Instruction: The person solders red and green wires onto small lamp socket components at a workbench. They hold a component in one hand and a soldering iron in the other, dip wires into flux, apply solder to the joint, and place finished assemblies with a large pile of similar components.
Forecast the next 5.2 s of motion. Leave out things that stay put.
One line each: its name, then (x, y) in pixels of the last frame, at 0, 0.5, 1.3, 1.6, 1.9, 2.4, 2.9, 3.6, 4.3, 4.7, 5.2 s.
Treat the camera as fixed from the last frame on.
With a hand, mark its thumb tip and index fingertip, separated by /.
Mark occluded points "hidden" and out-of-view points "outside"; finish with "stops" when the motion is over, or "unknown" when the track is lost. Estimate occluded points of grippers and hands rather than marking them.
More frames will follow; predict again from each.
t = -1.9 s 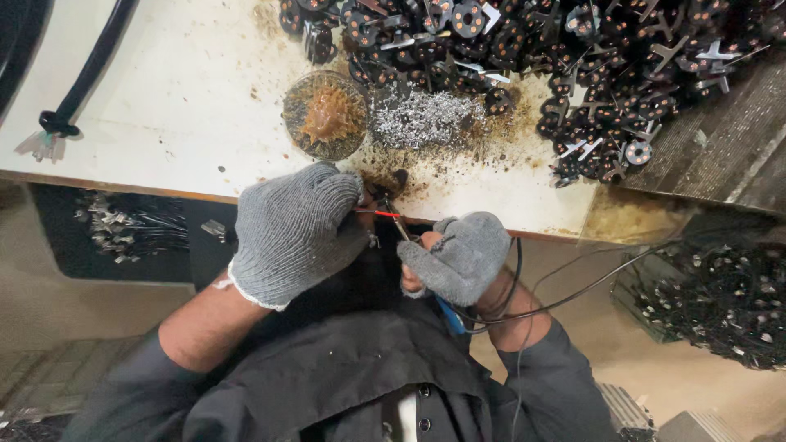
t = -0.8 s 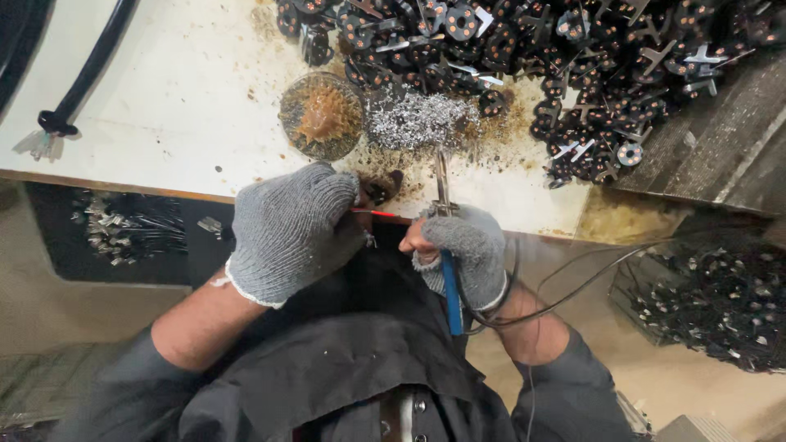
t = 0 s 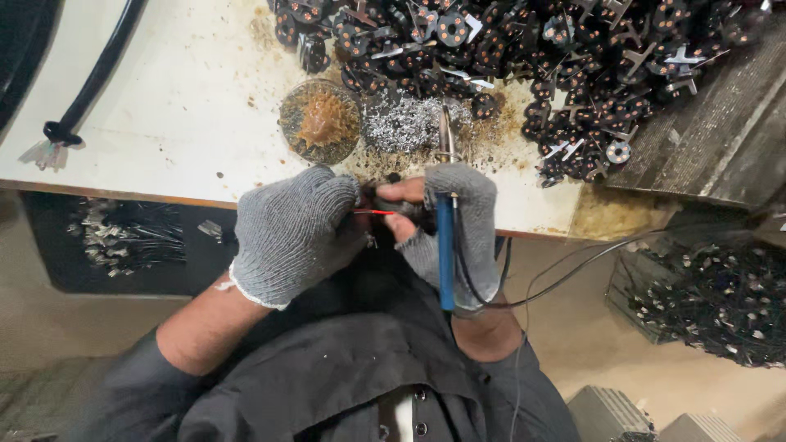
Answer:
blue-handled soldering iron: (446, 215) (467, 221) (456, 228) (455, 226) (452, 227) (481, 228) (469, 219) (463, 228) (429, 234) (425, 220) (420, 216)
black cable with red and green wires: (359, 211) (365, 228) (366, 229) (361, 234) (360, 241) (255, 207) (233, 138) (215, 197) (350, 227) (349, 210) (350, 209)
round black lamp socket: (372, 193) (379, 194) (378, 188) (371, 180) (373, 185) (230, 140) (245, 62) (192, 106) (384, 217) (371, 195) (367, 196)
left hand: (358, 220)/(346, 207) (367, 241)/(363, 222) (356, 248)/(359, 231) (359, 253)/(361, 229) (360, 260)/(359, 241) (292, 207)/(270, 221) (274, 151)/(253, 156) (262, 199)/(240, 206) (345, 263)/(327, 251) (349, 225)/(338, 210) (351, 217)/(340, 206)
right hand: (392, 221)/(403, 198) (401, 223)/(461, 192) (387, 239)/(438, 199) (392, 238)/(449, 191) (392, 247)/(443, 194) (423, 208)/(487, 193) (404, 216)/(464, 201) (402, 220)/(450, 204) (380, 221)/(387, 212) (368, 216)/(387, 186) (365, 216)/(390, 191)

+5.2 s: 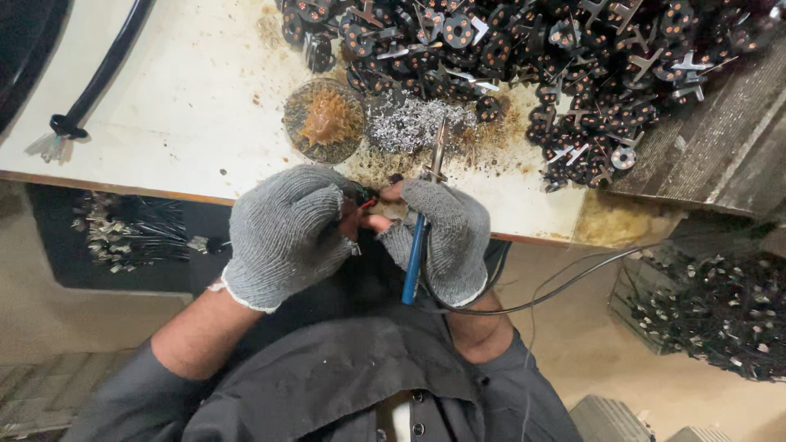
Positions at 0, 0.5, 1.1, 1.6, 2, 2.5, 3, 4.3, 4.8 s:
blue-handled soldering iron: (422, 217) (433, 233) (417, 270) (418, 270) (417, 268) (428, 272) (427, 270) (426, 271) (530, 229)
right hand: (367, 217)/(393, 192) (379, 239)/(402, 201) (390, 265)/(396, 250) (389, 270)/(395, 246) (389, 260)/(390, 248) (401, 266)/(404, 242) (400, 266)/(401, 246) (401, 263)/(408, 241) (505, 218)/(535, 179)

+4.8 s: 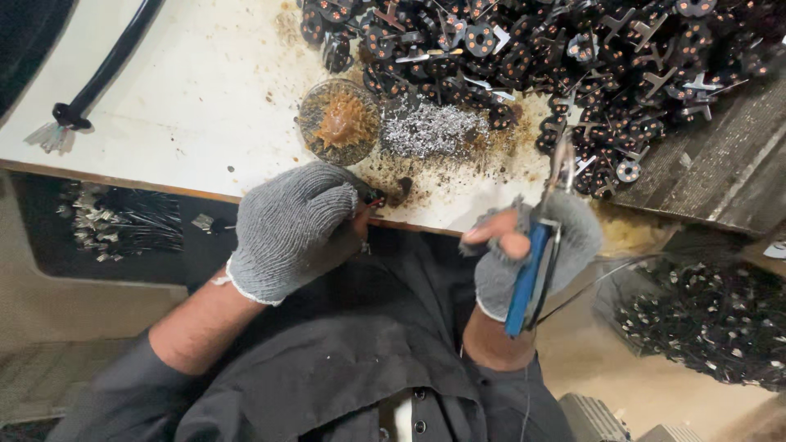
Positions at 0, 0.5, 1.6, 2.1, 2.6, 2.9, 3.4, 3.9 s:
blue-handled soldering iron: (539, 239) (533, 198) (456, 218) (463, 250) (436, 241) (449, 245) (436, 237) (434, 233)
right hand: (515, 228)/(544, 189) (467, 178)/(534, 159) (432, 200)/(440, 186) (439, 223)/(436, 214) (387, 223)/(419, 216) (393, 224)/(408, 215) (390, 216)/(399, 209) (386, 211)/(399, 208)

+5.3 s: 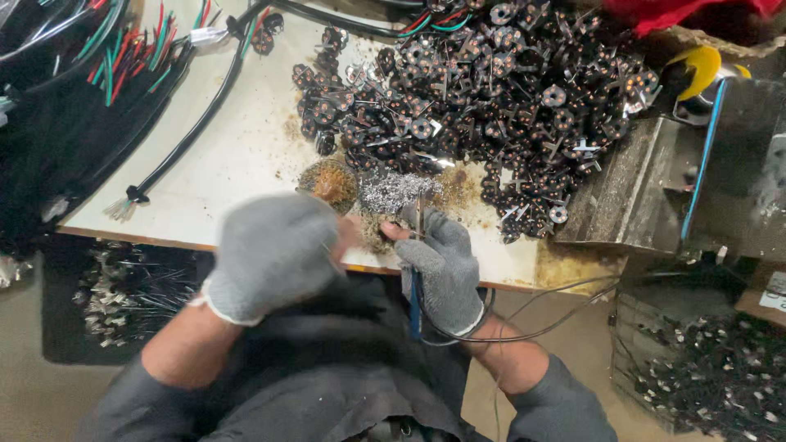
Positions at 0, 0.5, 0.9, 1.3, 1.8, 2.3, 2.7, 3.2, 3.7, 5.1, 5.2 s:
blue-handled soldering iron: (418, 268) (421, 264) (455, 283) (436, 285) (420, 324) (439, 277) (436, 285) (426, 256) (401, 273) (412, 311) (412, 311)
black cable with red and green wires: (211, 110) (219, 116) (330, 295) (356, 282) (349, 274) (337, 274) (340, 278) (270, 210) (292, 270) (340, 261) (340, 261)
round black lamp socket: (388, 233) (388, 233) (388, 233) (388, 233) (388, 233) (388, 233) (388, 233) (388, 233) (363, 250) stops
left hand: (354, 254)/(337, 243) (209, 139)/(195, 135) (309, 311)/(303, 297) (365, 301)/(367, 277) (357, 286)/(351, 273) (354, 282)/(341, 278) (362, 286)/(348, 284) (297, 212)/(287, 212) (318, 273)/(303, 268) (353, 277)/(336, 256) (353, 276)/(335, 258)
right hand: (402, 255)/(394, 244) (382, 248)/(397, 232) (394, 279)/(415, 263) (373, 282)/(398, 271) (377, 301)/(377, 289) (388, 288)/(431, 257) (376, 283)/(387, 281) (397, 236)/(409, 226) (359, 266)/(374, 247) (388, 299)/(391, 284) (388, 299)/(389, 284)

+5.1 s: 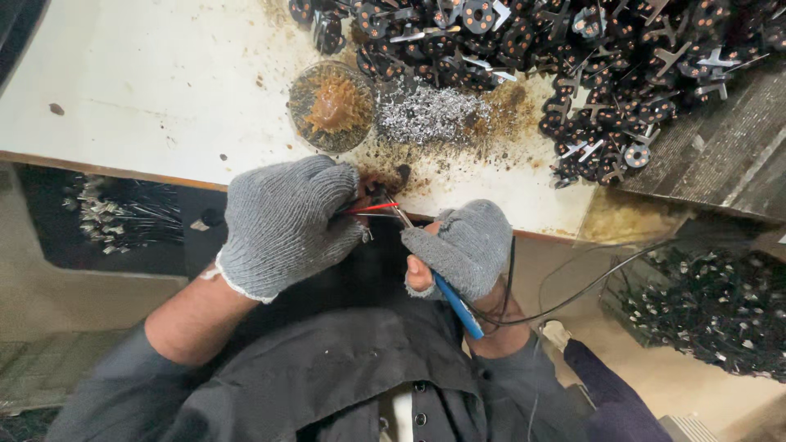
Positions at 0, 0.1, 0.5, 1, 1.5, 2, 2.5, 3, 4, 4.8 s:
blue-handled soldering iron: (435, 270) (435, 270) (437, 269) (437, 272) (440, 270) (455, 269) (467, 235) (444, 208) (465, 224) (463, 233)
black cable with red and green wires: (349, 211) (350, 210) (351, 210) (351, 211) (350, 212) (353, 213) (351, 212) (352, 213) (356, 219) (373, 226)
left hand: (364, 224)/(343, 199) (364, 223)/(342, 201) (365, 222)/(344, 199) (365, 226)/(342, 201) (363, 227)/(342, 202) (363, 229)/(344, 197) (362, 228)/(348, 196) (360, 225)/(348, 197) (375, 232)/(359, 203) (368, 237)/(365, 228)
right hand: (407, 254)/(410, 236) (407, 254)/(409, 236) (410, 255)/(412, 238) (413, 261)/(414, 241) (410, 259)/(413, 240) (424, 257)/(434, 236) (428, 221)/(442, 201) (390, 196)/(416, 170) (395, 223)/(450, 203) (390, 224)/(439, 210)

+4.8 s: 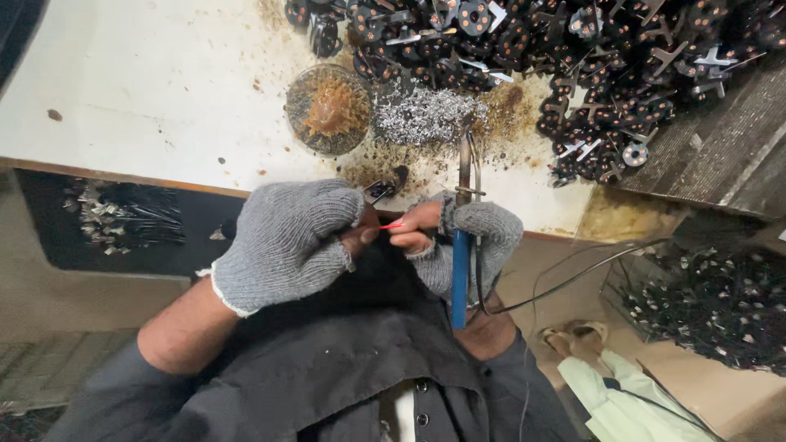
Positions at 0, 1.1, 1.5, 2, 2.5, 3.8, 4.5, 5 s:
blue-handled soldering iron: (462, 233) (471, 231) (469, 230) (480, 233) (464, 238) (485, 211) (463, 216) (462, 248)
black cable with red and green wires: (372, 227) (376, 234) (375, 233) (378, 228) (377, 236) (241, 121) (241, 119) (320, 254)
round black lamp socket: (381, 190) (382, 190) (382, 188) (379, 185) (381, 189) (255, 58) (257, 59) (356, 214)
left hand: (367, 238)/(364, 229) (376, 248)/(370, 233) (369, 246)/(370, 232) (361, 247)/(364, 228) (371, 250)/(372, 234) (282, 130)/(262, 126) (286, 127)/(262, 128) (344, 286)/(329, 270)
right hand: (389, 225)/(437, 211) (397, 240)/(469, 206) (396, 241)/(468, 204) (401, 237)/(453, 206) (396, 242)/(458, 215) (421, 200)/(484, 191) (405, 202)/(435, 192) (383, 238)/(413, 200)

